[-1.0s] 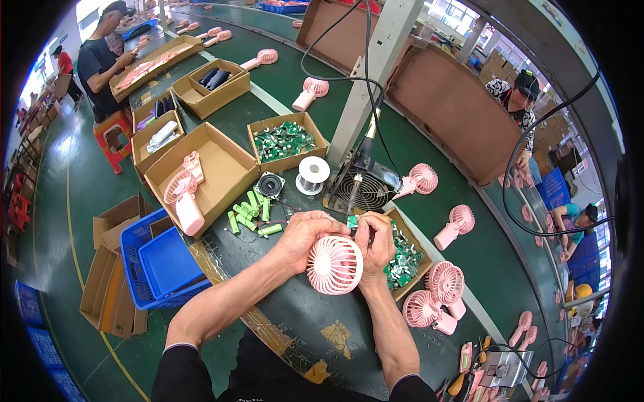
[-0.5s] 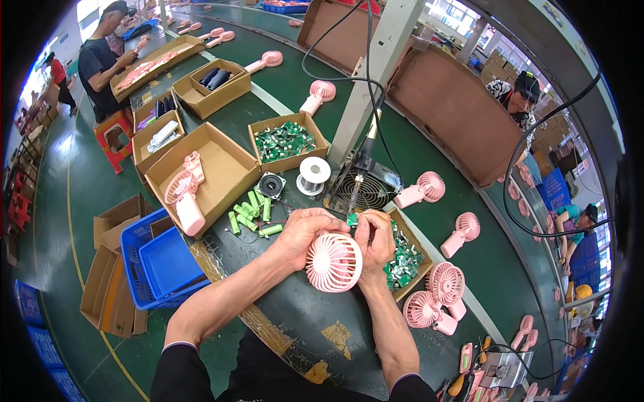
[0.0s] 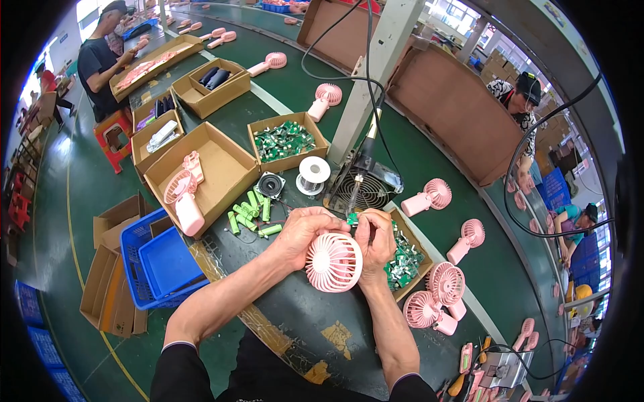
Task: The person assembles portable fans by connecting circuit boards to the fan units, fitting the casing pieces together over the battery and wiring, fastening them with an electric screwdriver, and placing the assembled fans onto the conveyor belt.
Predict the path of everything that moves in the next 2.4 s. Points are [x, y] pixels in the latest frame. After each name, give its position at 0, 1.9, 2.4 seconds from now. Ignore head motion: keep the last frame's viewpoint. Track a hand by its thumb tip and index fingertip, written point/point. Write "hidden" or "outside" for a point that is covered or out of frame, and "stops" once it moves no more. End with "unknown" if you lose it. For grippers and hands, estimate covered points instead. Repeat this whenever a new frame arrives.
pink portable fan with round grille: [333, 261] [336, 294] [334, 303]
small green circuit board: [352, 218] [358, 245] [358, 256]
left hand: [336, 222]/[336, 222] [338, 249]/[339, 252] [342, 261]/[345, 263]
right hand: [360, 218]/[366, 215] [366, 246]/[374, 243] [371, 251]/[375, 249]

